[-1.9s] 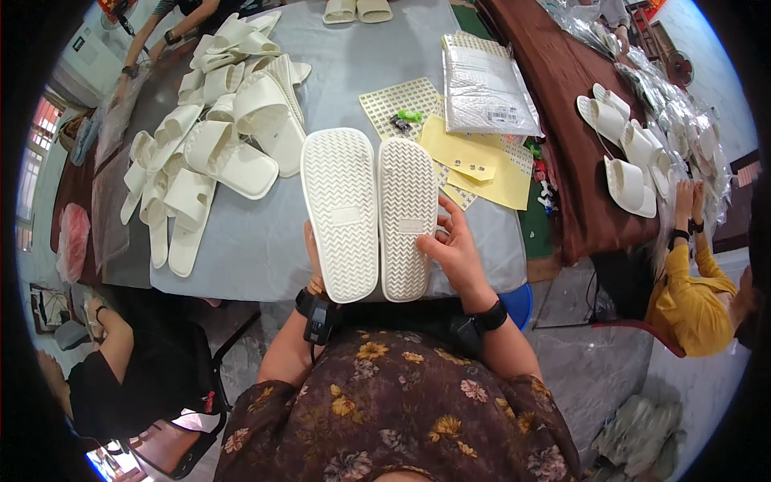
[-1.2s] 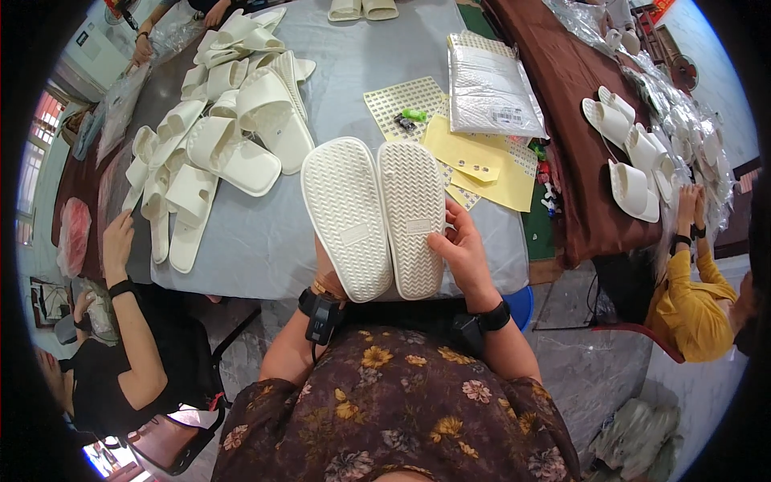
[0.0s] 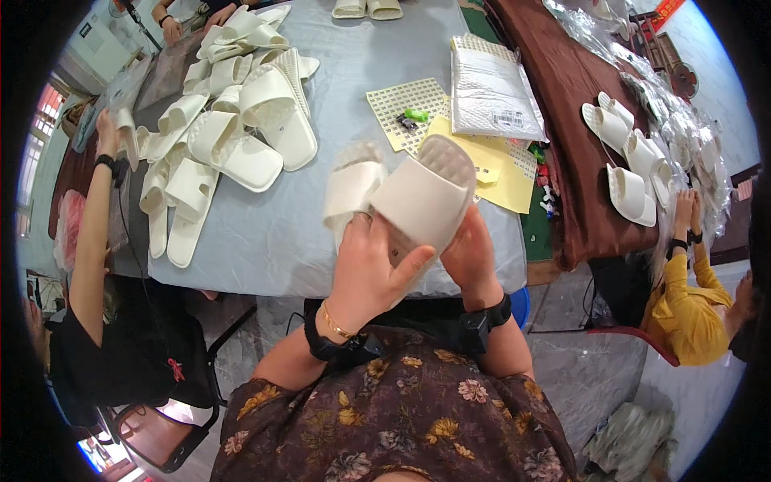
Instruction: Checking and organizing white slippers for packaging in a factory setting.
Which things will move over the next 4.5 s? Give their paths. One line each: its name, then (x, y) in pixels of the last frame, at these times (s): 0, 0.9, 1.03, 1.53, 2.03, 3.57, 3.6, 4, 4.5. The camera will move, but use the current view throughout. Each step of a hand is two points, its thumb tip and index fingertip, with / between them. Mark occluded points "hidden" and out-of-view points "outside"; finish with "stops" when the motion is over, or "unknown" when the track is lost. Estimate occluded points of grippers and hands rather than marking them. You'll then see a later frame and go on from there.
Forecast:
white slipper: (422, 205) (404, 224) (405, 224) (397, 226) (389, 246) (243, 151) stops
white slipper: (354, 196) (356, 244) (356, 245) (356, 244) (355, 235) hidden hidden hidden hidden
left hand: (426, 251)/(396, 206) (338, 199)/(353, 192) (340, 201)/(354, 192) (346, 198)/(343, 194) (385, 251)/(384, 236) (272, 191)/(261, 167) (277, 199)/(266, 175) (312, 228)/(302, 208) (326, 234)/(318, 215)
right hand: (464, 208)/(439, 185) (427, 228)/(429, 195) (431, 230)/(428, 195) (436, 232)/(425, 197) (448, 221)/(440, 188) (589, 178)/(595, 168) (599, 179)/(608, 169) (628, 162)/(638, 164) (638, 157)/(638, 156)

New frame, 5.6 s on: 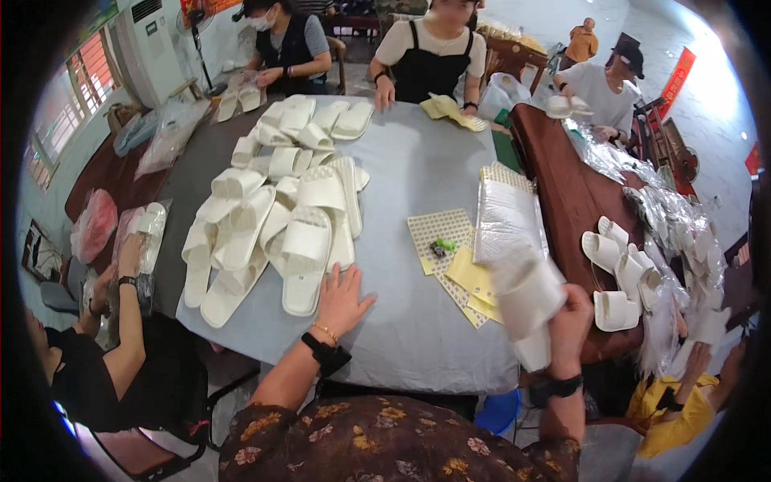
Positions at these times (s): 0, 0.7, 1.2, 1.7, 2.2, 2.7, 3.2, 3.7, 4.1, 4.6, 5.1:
white slipper: (528, 301) (422, 307) (423, 300) (421, 300) (423, 302) (424, 300) (425, 300) (426, 303) stops
white slipper: (530, 342) (363, 308) stops
left hand: (370, 299)/(357, 271) (393, 355)/(379, 322) (409, 351)/(411, 324) stops
right hand: (553, 296)/(556, 285) (441, 334)/(441, 325) (423, 323)/(425, 322) (419, 322)/(422, 321) (428, 321)/(431, 319) (425, 322)/(430, 320) (425, 319)/(431, 320) (436, 324)/(439, 326) (498, 296)/(500, 296) (495, 297)/(502, 298) (488, 283)/(488, 280)

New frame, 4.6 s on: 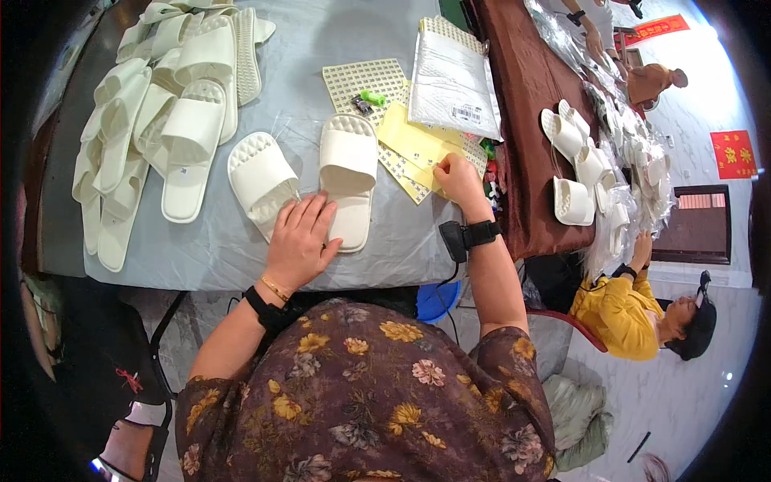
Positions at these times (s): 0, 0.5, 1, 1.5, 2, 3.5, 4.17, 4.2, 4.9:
small size sticker: hidden hidden hidden hidden hidden (420, 200) (376, 208) (371, 207) (334, 203)
right hand: (436, 169)/(443, 171) (427, 151)/(427, 148) (449, 161)/(449, 158) (423, 194)/(423, 191) (421, 199)/(421, 197) (423, 204)/(425, 199) (384, 210)/(386, 203) (379, 209)/(379, 200) (351, 205)/(345, 197)

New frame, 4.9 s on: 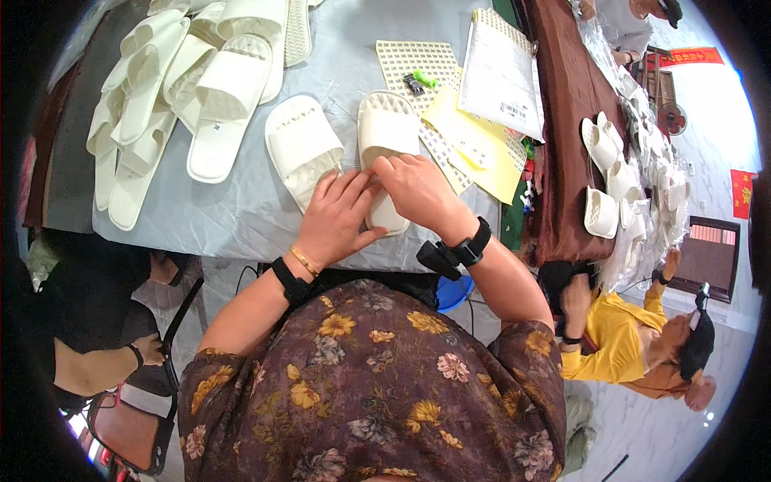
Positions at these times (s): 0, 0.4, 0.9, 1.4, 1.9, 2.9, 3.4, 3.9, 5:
white slipper: (387, 154) (386, 155) (385, 161) (370, 150) (269, 82) (194, 42) stops
white slipper: (306, 151) (306, 151) (312, 159) (309, 141) (211, 68) hidden hidden hidden hidden
white slipper: (601, 212) (601, 212) (601, 212) (601, 212) (601, 212) (605, 180) (586, 181) (565, 181) (607, 159)
left hand: (382, 229)/(377, 183) (381, 228)/(378, 185) (353, 205)/(343, 178) (369, 186)/(348, 146) (248, 110)/(229, 91) (244, 158)/(236, 127) (258, 173)/(251, 144) (280, 177)/(275, 147) (285, 182)/(268, 155)
right hand: (391, 183)/(387, 174) (395, 177)/(403, 168) (420, 195)/(425, 191) (416, 200)/(420, 197) (418, 204)/(421, 200) (599, 193)/(607, 199) (586, 181)/(595, 185) (586, 174)/(595, 182) (633, 165)/(625, 155)

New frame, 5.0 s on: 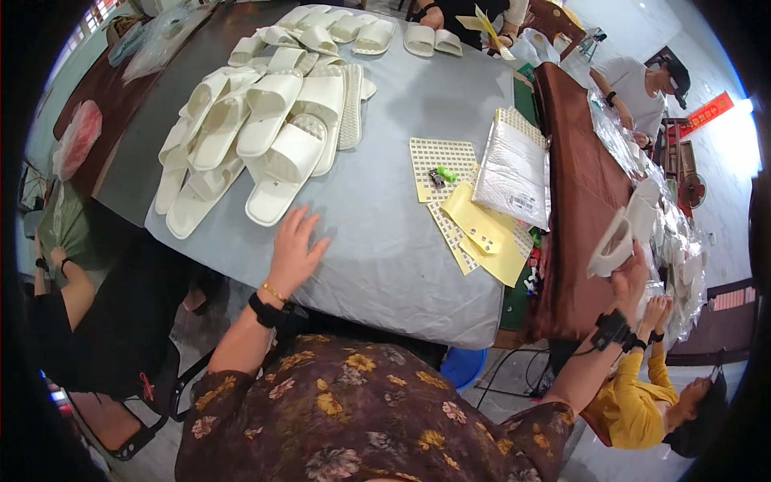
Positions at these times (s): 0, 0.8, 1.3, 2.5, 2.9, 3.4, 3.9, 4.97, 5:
white slipper: (612, 243) (395, 235) stops
white slipper: (642, 214) (354, 270) (347, 241) (344, 224) stops
left hand: (325, 241)/(315, 216) (331, 273)/(307, 230) (343, 236)/(357, 213) (384, 282)/(386, 255) (384, 281)/(387, 254) unknown
right hand: (635, 244)/(628, 236) (427, 271)/(434, 252) (405, 290)/(418, 265) (454, 256)/(453, 255) (505, 235)/(505, 236) (500, 234)/(505, 232) (508, 239)/(510, 235) (498, 248)/(498, 248) (495, 248)/(495, 248)

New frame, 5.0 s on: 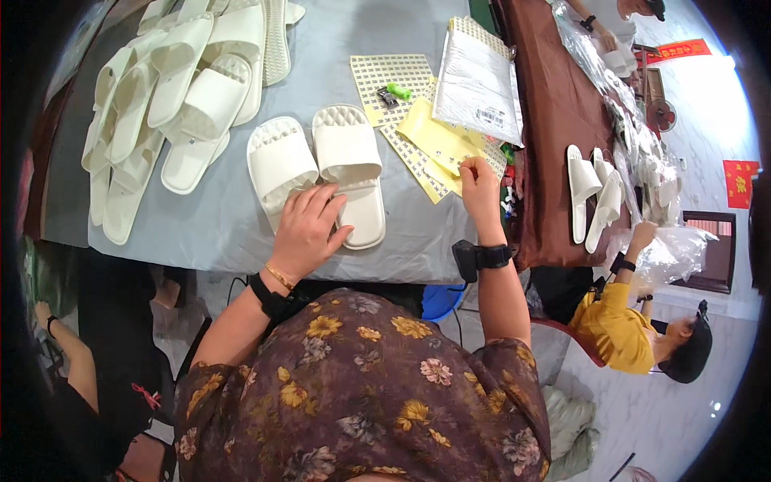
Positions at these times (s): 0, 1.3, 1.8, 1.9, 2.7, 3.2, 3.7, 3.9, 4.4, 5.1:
white slipper: (349, 175) (353, 168) (351, 170) (351, 170) (347, 173) (338, 147) (263, 57) stops
white slipper: (284, 174) (284, 174) (284, 174) (284, 174) (286, 179) (269, 126) hidden hidden hidden hidden
small size sticker: (463, 164) (357, 190) (359, 194) (358, 196) (354, 195) hidden hidden hidden hidden hidden
stack of clear plastic bags: hidden hidden hidden hidden (541, 191) (541, 191) (541, 191) (541, 191) (544, 191) (557, 190)
left hand: (346, 228)/(339, 199) (350, 230)/(344, 199) (349, 228)/(344, 198) (349, 228)/(344, 198) (336, 207)/(327, 177) (330, 173)/(306, 143) (228, 92)/(217, 69) (351, 140)/(362, 100) (549, 269)/(564, 246) (531, 242)/(534, 217)
right hand: (463, 169)/(463, 168) (363, 192)/(369, 184) (366, 195)/(372, 186) (369, 195)/(374, 186) (380, 203)/(383, 198) (385, 210)/(386, 203) (556, 279)/(554, 269) (556, 269)/(545, 254) (547, 265)/(536, 246) (534, 253)/(535, 237)

